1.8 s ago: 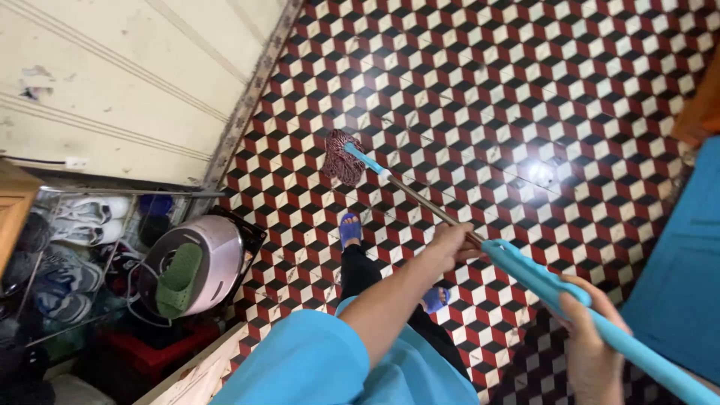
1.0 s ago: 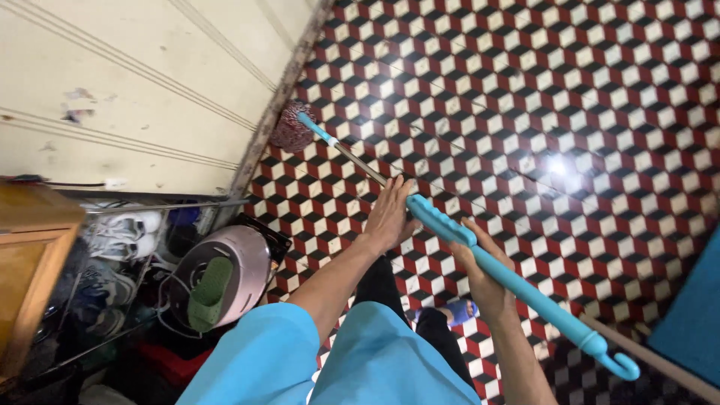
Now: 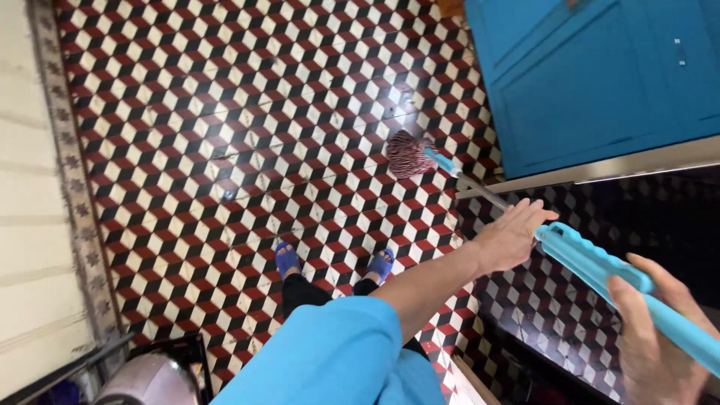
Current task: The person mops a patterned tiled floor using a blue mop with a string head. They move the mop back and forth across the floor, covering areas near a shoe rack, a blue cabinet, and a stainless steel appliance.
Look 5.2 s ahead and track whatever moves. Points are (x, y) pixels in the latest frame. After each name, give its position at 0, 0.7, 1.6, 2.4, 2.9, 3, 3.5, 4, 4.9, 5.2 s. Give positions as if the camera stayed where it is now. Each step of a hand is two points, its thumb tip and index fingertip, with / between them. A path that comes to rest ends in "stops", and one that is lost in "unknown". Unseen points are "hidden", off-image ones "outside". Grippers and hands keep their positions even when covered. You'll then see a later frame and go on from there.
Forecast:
blue-handled string mop: (533, 227) (417, 194) (402, 200) (436, 183) (370, 250) (370, 251) (446, 161) (433, 172) (424, 170) (447, 105)
left hand: (523, 240)/(559, 218) (406, 254)/(406, 241) (363, 262)/(374, 253) (402, 248)/(403, 244) (322, 337)/(335, 320) (328, 338)/(341, 327) (428, 231)/(425, 218) (409, 240)/(410, 233) (415, 247)/(418, 240) (446, 170)/(444, 164)
right hand: (618, 276)/(632, 257) (403, 230)/(394, 208) (384, 213)/(381, 218) (411, 197)/(436, 193) (335, 271)/(377, 253) (338, 273)/(378, 253) (421, 180)/(443, 171) (406, 192)/(438, 179) (407, 199)/(421, 187) (431, 137)/(442, 129)

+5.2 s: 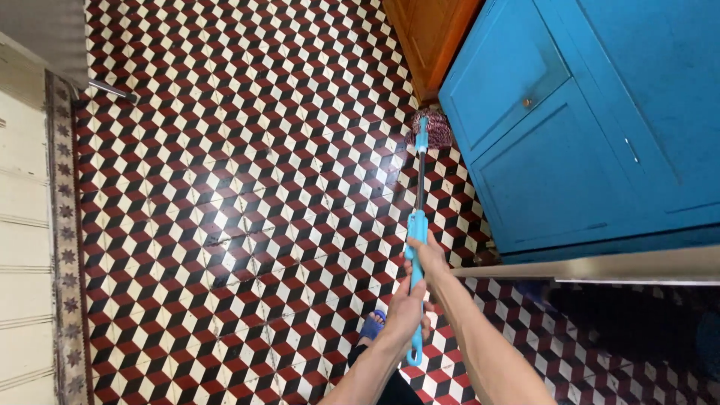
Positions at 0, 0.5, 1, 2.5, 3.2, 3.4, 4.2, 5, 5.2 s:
blue-handled string mop: (420, 211) (424, 210) (426, 330) (485, 300) (454, 215) (466, 277) outside (430, 218) (425, 233)
left hand: (421, 281)/(421, 271) (431, 281)/(426, 280) outside/(402, 404) (498, 317)/(506, 329) (480, 242)/(466, 239) (482, 303)/(476, 298) outside (451, 233)/(440, 229) (444, 247)/(427, 240)
right hand: (408, 240)/(419, 228) (412, 235)/(431, 225) (419, 361)/(433, 343) (502, 355)/(506, 337) (470, 254)/(468, 249) (488, 332)/(478, 313) outside (444, 256)/(444, 248) (442, 276)/(443, 268)

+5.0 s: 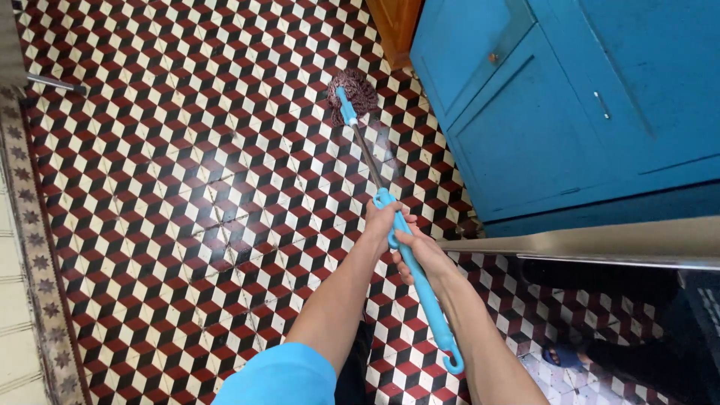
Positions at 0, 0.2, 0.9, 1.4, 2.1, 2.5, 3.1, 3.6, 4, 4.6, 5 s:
blue-handled string mop: (382, 191) (379, 208) outside outside (340, 243) (329, 200) (307, 192) (331, 204) (317, 205) (359, 336) outside
left hand: (408, 206)/(397, 202) (402, 221)/(387, 215) outside/(429, 403) outside (352, 239)/(343, 238) (326, 224)/(352, 184) (331, 192)/(335, 186) (334, 211)/(348, 200) (337, 212)/(342, 190) (384, 325)/(379, 302) outside
right hand: (394, 232)/(399, 222) (393, 254)/(399, 244) outside outside (361, 289)/(362, 285) (359, 222)/(352, 222) (305, 296)/(337, 259) (348, 340)/(383, 288) (299, 243)/(313, 213) (358, 397)/(359, 386) outside

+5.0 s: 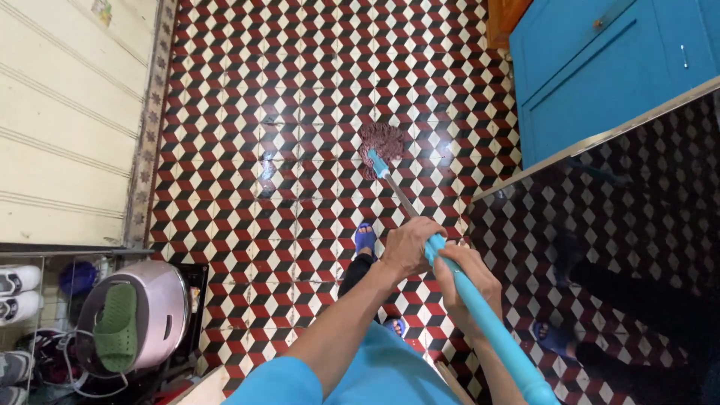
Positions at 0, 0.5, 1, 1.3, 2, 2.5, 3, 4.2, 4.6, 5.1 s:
blue-handled string mop: (431, 237) (415, 162) (386, 57) (380, 78) (382, 221) (370, 160) (342, 59) (334, 234) (307, 194) (285, 90)
left hand: (449, 246)/(442, 236) (424, 188)/(428, 168) (395, 91)/(402, 73) (389, 112)/(396, 94) (396, 229)/(400, 217) (386, 183)/(392, 163) (358, 93)/(365, 71) (354, 239)/(357, 221) (325, 200)/(331, 190) (307, 120)/(314, 99)
right hand: (438, 263)/(438, 253) (420, 163)/(419, 159) (384, 46)/(390, 45) (369, 71)/(378, 65) (380, 251)/(384, 236) (361, 164)/(366, 156) (324, 47)/(332, 40) (327, 268)/(330, 250) (293, 219)/(299, 198) (257, 90)/(268, 82)

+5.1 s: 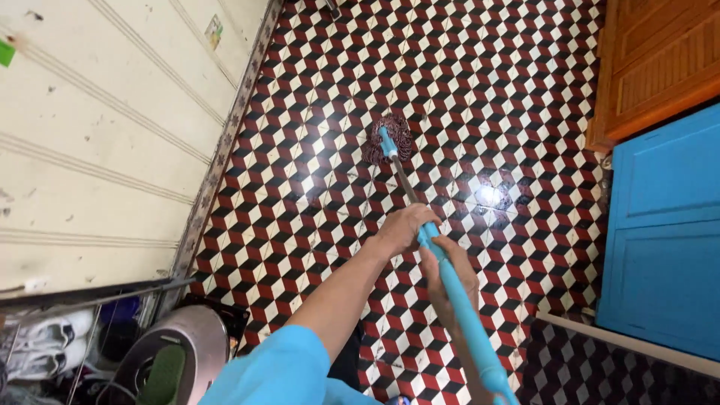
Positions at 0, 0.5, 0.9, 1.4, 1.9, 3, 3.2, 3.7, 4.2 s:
blue-handled string mop: (425, 225) (414, 214) (410, 328) (405, 403) (389, 235) (417, 275) (412, 323) (387, 293) (346, 151)
left hand: (425, 240)/(440, 221) (419, 223)/(430, 206) (416, 330)/(428, 302) (420, 387)/(415, 376) (397, 256)/(402, 225) (437, 284)/(422, 255) (426, 318)/(413, 298) (404, 296)/(392, 280) (359, 162)/(357, 160)
right hand: (420, 253)/(429, 240) (401, 246)/(408, 229) (407, 404)/(410, 375) outside (394, 284)/(397, 261) (452, 345)/(445, 322) (459, 402)/(450, 381) (423, 352)/(416, 342) (357, 187)/(357, 172)

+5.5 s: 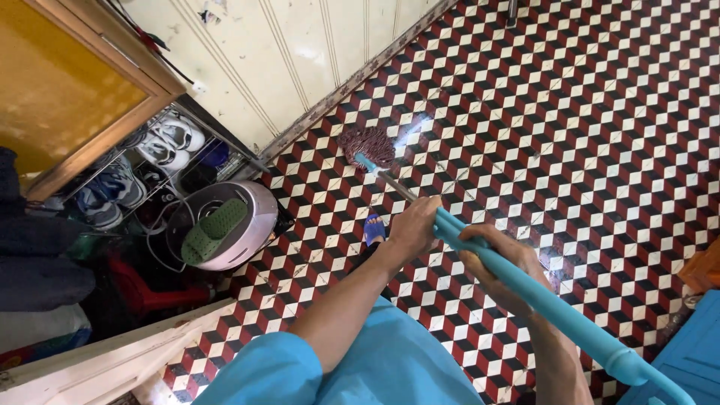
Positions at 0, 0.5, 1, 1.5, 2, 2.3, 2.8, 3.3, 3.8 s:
blue-handled string mop: (434, 215) (441, 185) (474, 84) (455, 59) (437, 123) (407, 167) (402, 154) (442, 106) (456, 81)
left hand: (437, 236)/(441, 213) (441, 205)/(448, 187) (471, 117)/(478, 99) (455, 95)/(462, 77) (434, 152)/(442, 133) (408, 193)/(415, 174) (404, 175)/(408, 158) (440, 140)/(447, 121) (457, 106)/(458, 106)
right hand: (460, 259)/(455, 239) (472, 216)/(471, 201) (490, 99)/(493, 89) (458, 72)/(461, 55) (456, 146)/(454, 128) (438, 192)/(432, 181) (433, 173)/(428, 157) (476, 110)/(481, 98) (472, 97)/(477, 88)

